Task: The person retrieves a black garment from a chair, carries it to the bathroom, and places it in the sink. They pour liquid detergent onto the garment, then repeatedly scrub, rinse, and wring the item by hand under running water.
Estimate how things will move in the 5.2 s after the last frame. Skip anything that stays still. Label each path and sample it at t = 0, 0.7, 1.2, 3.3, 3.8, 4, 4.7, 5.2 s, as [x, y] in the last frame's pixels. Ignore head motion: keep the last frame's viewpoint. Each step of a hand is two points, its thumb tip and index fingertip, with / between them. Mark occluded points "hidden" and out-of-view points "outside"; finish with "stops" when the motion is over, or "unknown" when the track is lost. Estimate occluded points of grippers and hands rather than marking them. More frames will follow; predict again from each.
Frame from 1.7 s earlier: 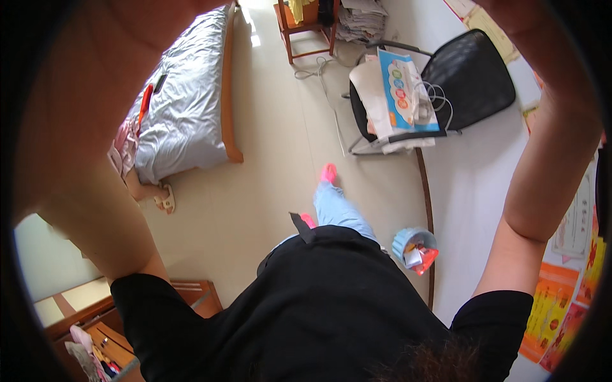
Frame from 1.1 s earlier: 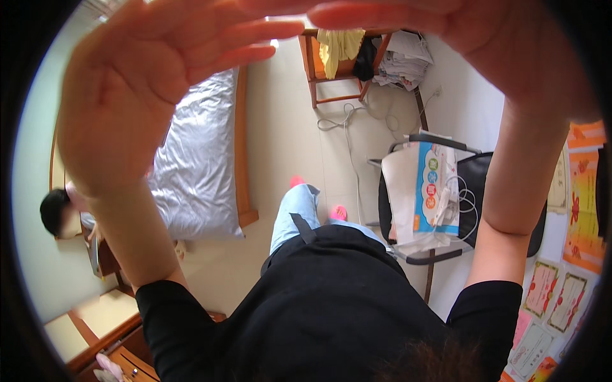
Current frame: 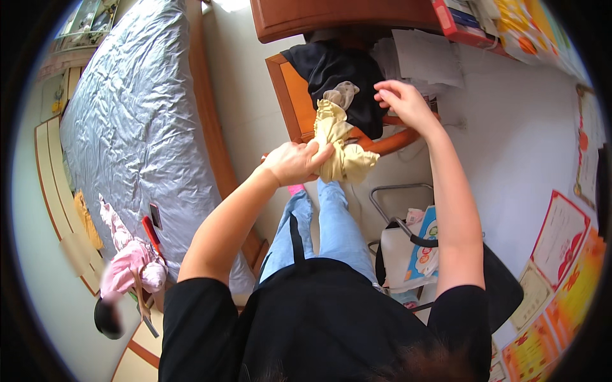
black trousers: [346, 76] [346, 76] [347, 92] [360, 372] outside outside [334, 367] [317, 327]
small beige sock: [340, 94] [304, 103] [371, 143] stops
left hand: [316, 175]/[331, 145] [318, 184]/[324, 157] [322, 182]/[327, 157] [323, 195]/[343, 181] [356, 349]/[370, 345] [354, 364]/[373, 360] [354, 347]/[364, 351] [307, 344]/[317, 350]
right hand: [381, 93]/[376, 89] [312, 100]/[313, 98] [364, 84]/[378, 65] outside outside outside outside [288, 351]/[297, 345]

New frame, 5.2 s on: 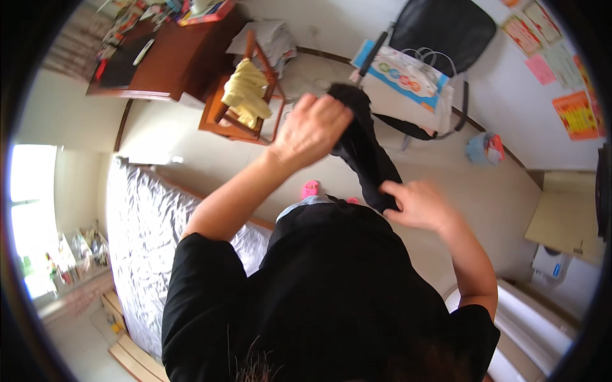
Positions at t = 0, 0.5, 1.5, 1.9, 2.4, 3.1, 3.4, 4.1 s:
black trousers: [363, 148] [319, 188] [321, 179] [361, 184] [378, 164] [440, 167] [505, 203] [547, 229]
left hand: [333, 129]/[342, 116] [273, 184]/[281, 176] [264, 170]/[264, 166] [308, 183]/[316, 161] [364, 172]/[389, 172] [387, 129]/[393, 133] [450, 123]/[449, 125] [538, 171]/[535, 173]
right hand: [393, 210]/[384, 189] [367, 244]/[370, 241] [396, 201]/[398, 183] [424, 209]/[411, 178] [407, 179]/[392, 149] [470, 210]/[462, 184] [506, 205]/[505, 193] [548, 239]/[548, 234]

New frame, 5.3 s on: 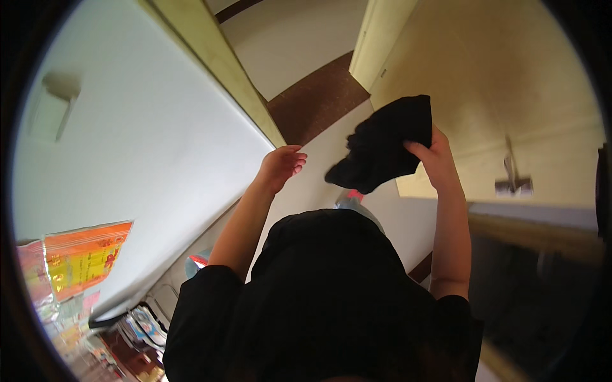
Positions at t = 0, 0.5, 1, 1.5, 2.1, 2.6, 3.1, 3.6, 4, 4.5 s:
black trousers: [384, 143] [338, 17] outside outside outside outside outside outside outside [507, 4]
left hand: [292, 149]/[300, 148] [299, 28]/[325, 27] outside outside outside outside outside outside outside [489, 11]/[500, 15]
right hand: [405, 145]/[403, 123] [378, 42]/[357, 30] outside outside outside outside outside outside outside [507, 7]/[509, 11]

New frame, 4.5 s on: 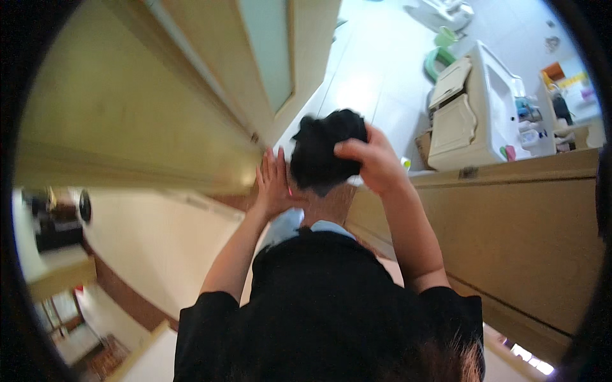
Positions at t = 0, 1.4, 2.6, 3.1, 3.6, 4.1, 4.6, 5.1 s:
black trousers: [325, 151] [469, 43] [492, 62] [491, 66] [488, 61] stops
left hand: [304, 199]/[278, 150] [471, 27]/[473, 31] [481, 55]/[492, 57] [483, 62]/[491, 66] [478, 62]/[487, 60] [392, 94]/[400, 98] [359, 111]/[363, 111] [354, 113]/[356, 113]
right hand: [338, 149]/[336, 127] [465, 61]/[469, 66] [493, 93]/[489, 95] [487, 91]/[487, 92] [473, 109]/[472, 110] [400, 156]/[398, 158] [395, 166]/[400, 172] [393, 168]/[405, 169]

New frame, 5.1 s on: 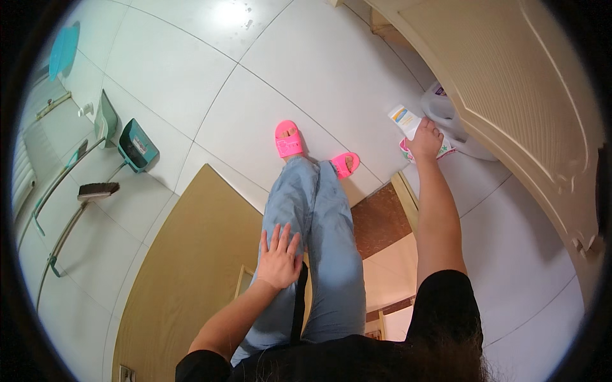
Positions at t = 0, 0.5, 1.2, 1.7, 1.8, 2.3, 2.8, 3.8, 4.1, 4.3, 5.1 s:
white detergent bottle: [407, 122] [330, 307] hidden hidden hidden hidden hidden hidden hidden hidden hidden
left hand: [299, 258]/[296, 235] [318, 286]/[306, 234] unknown
right hand: [408, 141]/[424, 119] [354, 310]/[357, 270] unknown

